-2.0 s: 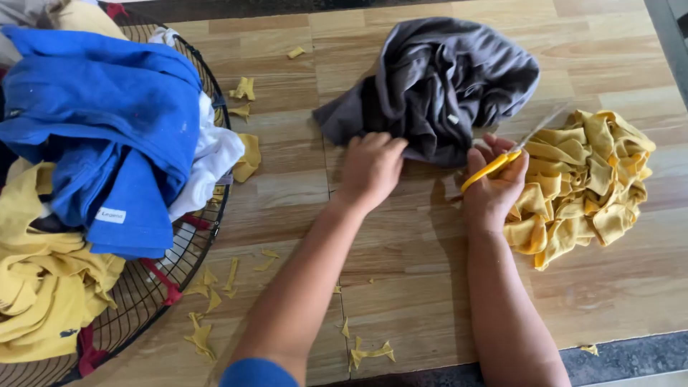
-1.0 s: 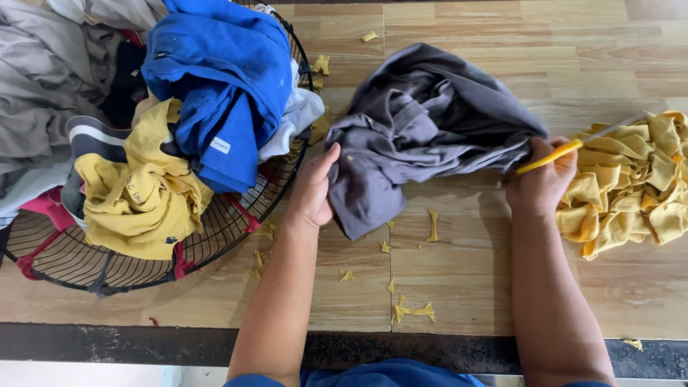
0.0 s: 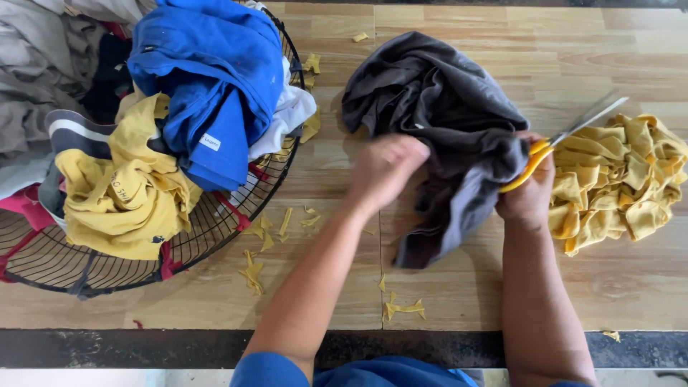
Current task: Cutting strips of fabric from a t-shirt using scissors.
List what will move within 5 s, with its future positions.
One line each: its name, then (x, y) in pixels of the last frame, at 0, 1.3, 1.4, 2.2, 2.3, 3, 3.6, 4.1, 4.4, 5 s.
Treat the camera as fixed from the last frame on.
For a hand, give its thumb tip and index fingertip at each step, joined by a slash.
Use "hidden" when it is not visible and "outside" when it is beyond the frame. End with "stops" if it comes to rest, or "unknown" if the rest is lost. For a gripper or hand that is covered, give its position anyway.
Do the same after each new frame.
dark gray t-shirt: (443, 129) (444, 114) (445, 116) (442, 114) (441, 120) (473, 113) (438, 139) (463, 133) (468, 129) (467, 139)
yellow-handled scissors: (548, 145) (534, 163) (534, 170) (526, 136) (509, 138) (600, 138) (525, 146) (585, 139) (582, 136) (600, 151)
left hand: (432, 153)/(424, 144) (382, 123)/(387, 84) (384, 120)/(386, 79) (359, 121)/(359, 113) (349, 127)/(344, 104) (412, 40)/(407, 21) (394, 172)/(386, 140) (383, 99)/(360, 57) (429, 169)/(389, 145) (319, 88)/(304, 67)
right hand: (501, 149)/(511, 141) (509, 164)/(540, 129) (505, 170)/(535, 134) (494, 143)/(535, 128) (481, 143)/(516, 128) (537, 152)/(550, 134) (484, 169)/(499, 140) (538, 137)/(562, 132) (547, 132)/(558, 134) (573, 141)/(581, 134)

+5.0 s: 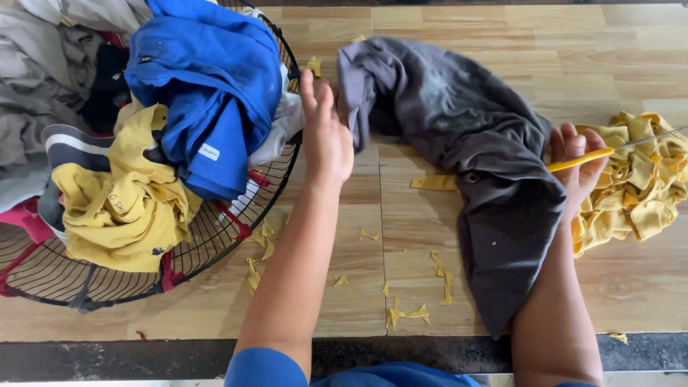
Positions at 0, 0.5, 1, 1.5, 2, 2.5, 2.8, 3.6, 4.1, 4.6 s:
dark gray t-shirt: (473, 140) (470, 142) (469, 134) (491, 129) (466, 141) (473, 127) (469, 129) (471, 125) (469, 134) (486, 140)
yellow-handled scissors: (607, 152) (616, 161) (574, 126) (664, 77) (529, 124) (523, 117) (522, 114) (525, 104) (512, 108) (449, 227)
left hand: (325, 89)/(309, 68) (408, 153)/(397, 129) (412, 140)/(411, 125) (449, 85)/(460, 94) (404, 155)/(411, 151) (391, 119)/(398, 108) (430, 167)/(422, 156) (393, 164)/(398, 150) (369, 122)/(381, 123) (393, 104)/(398, 123)
right hand: (580, 141)/(588, 134) (556, 170)/(575, 156) (528, 132)/(554, 126) (622, 55)/(668, 43) (501, 147)/(540, 106) (504, 139)/(535, 107) (497, 138)/(532, 106) (519, 119)/(535, 98) (505, 136)/(536, 74) (437, 256)/(435, 213)

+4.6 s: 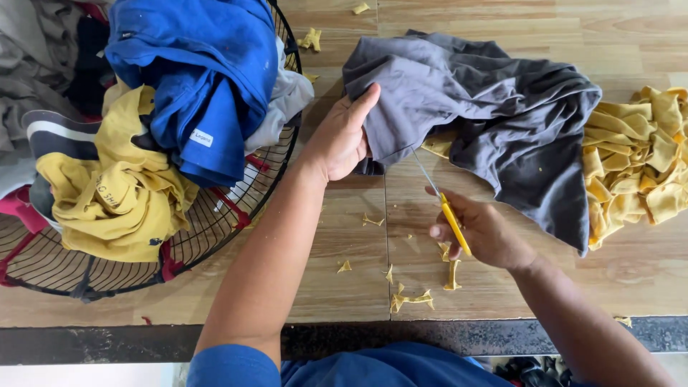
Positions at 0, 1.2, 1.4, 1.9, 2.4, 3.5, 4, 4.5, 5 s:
dark gray t-shirt: (484, 113) (475, 112) (468, 114) (471, 118) (470, 118) (465, 110) stops
yellow-handled scissors: (444, 204) (433, 222) (432, 223) (423, 224) (426, 221) (417, 211) (417, 209) (417, 206) (420, 204)
left hand: (384, 76)/(390, 96) (377, 164)/(401, 178) (401, 166)/(391, 170) (395, 176)/(386, 172) (390, 177)/(384, 173) (397, 173)/(387, 157) (399, 175)/(388, 160) (401, 176)/(390, 159) (359, 145)/(358, 145)
right hand: (433, 235)/(430, 191) (419, 246)/(418, 220) (420, 248)/(420, 224) (412, 246)/(408, 228) (416, 244)/(410, 226) (401, 236)/(403, 209) (404, 232)/(403, 209) stops

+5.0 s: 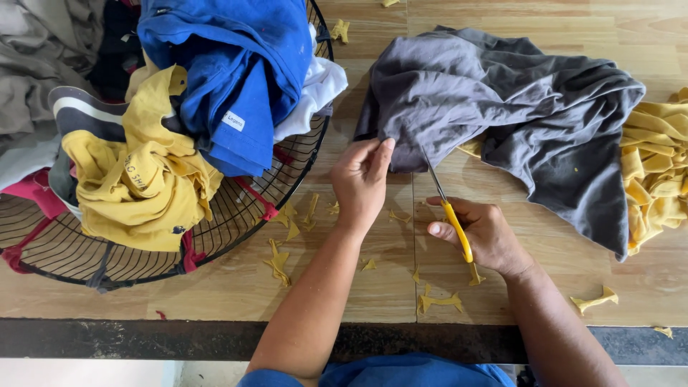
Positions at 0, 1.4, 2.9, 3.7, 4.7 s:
yellow-handled scissors: (447, 205) (468, 218) (461, 207) stops
left hand: (390, 143)/(388, 143) (411, 138)/(383, 87) (423, 133)/(433, 130) (400, 121)/(427, 131) (403, 141)/(417, 128)
right hand: (431, 231)/(430, 206) (463, 248)/(451, 224) (444, 236)/(443, 204) (444, 238)/(443, 206) (446, 229)/(450, 218)

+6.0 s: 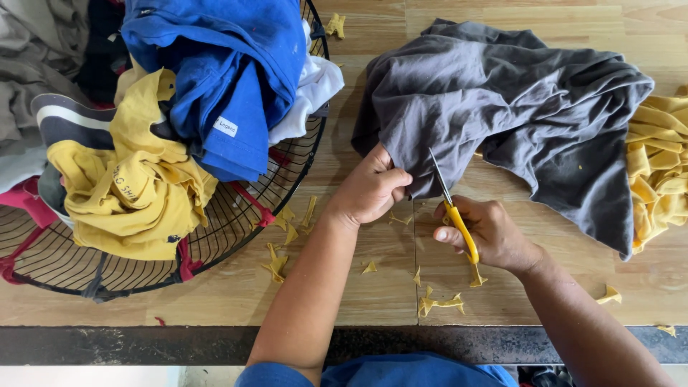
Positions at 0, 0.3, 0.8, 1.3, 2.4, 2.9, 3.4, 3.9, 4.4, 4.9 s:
yellow-handled scissors: (451, 207) (450, 211) (451, 208) (451, 198) (448, 194) (444, 189) (441, 185) (437, 189) (435, 184) (435, 183)
left hand: (410, 184)/(416, 146) (409, 170)/(411, 135) (413, 169)/(413, 131) (415, 175)/(417, 136) (406, 153)/(405, 127) (405, 143)/(396, 112) (397, 136)/(389, 115) (395, 137)/(382, 110) (396, 139)/(383, 105) (395, 141)/(380, 102)
right hand: (435, 235)/(442, 226) (435, 240)/(439, 229) (437, 228)/(445, 226) (436, 229)/(442, 211) (436, 220)/(444, 218) (433, 215)/(442, 212) (426, 219)/(434, 201) (423, 214)/(433, 209) (422, 213)/(428, 204) (421, 212)/(430, 204)

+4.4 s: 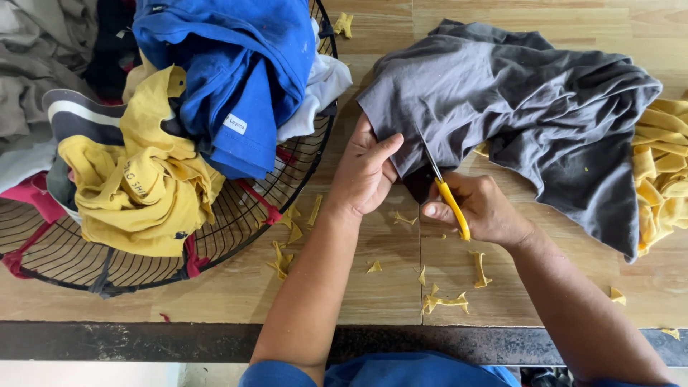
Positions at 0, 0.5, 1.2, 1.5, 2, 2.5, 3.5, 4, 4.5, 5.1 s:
yellow-handled scissors: (441, 183) (441, 181) (440, 173) (439, 175) (444, 186) (445, 177) (445, 179) (444, 176) (438, 164) (442, 170)
left hand: (403, 137)/(389, 102) (401, 139)/(386, 98) (410, 146)/(386, 94) (410, 147)/(385, 92) (389, 120)/(388, 110) (397, 143)/(396, 119) (412, 133)/(401, 116) (395, 121)/(383, 110) (401, 138)/(389, 115) (392, 128)/(379, 105)
right hand: (427, 211)/(433, 202) (426, 210)/(435, 202) (425, 209)/(432, 190) (422, 209)/(431, 186) (429, 211)/(442, 209) (434, 214)/(437, 198) (433, 211)/(440, 203) (433, 204)/(443, 200) (429, 199)/(434, 188) (429, 204)/(439, 196)

